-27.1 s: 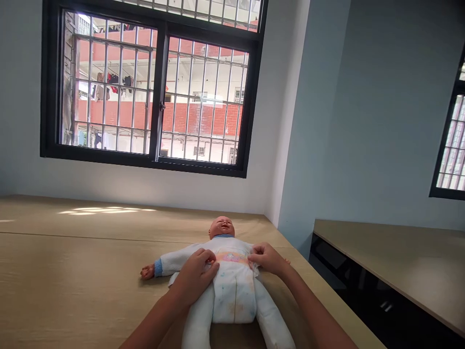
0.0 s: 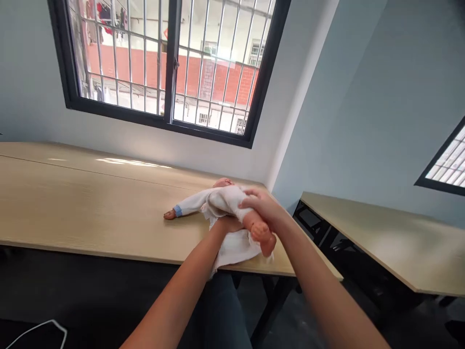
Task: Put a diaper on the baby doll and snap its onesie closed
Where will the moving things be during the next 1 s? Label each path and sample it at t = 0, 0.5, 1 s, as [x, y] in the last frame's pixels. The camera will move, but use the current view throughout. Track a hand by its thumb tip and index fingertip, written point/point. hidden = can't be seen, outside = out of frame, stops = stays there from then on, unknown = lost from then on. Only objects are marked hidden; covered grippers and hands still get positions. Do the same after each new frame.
baby doll in white onesie: [227, 199] [221, 209] [221, 209]
right hand: [241, 205]/[243, 194] [239, 231]/[240, 215] [242, 246]/[241, 224]

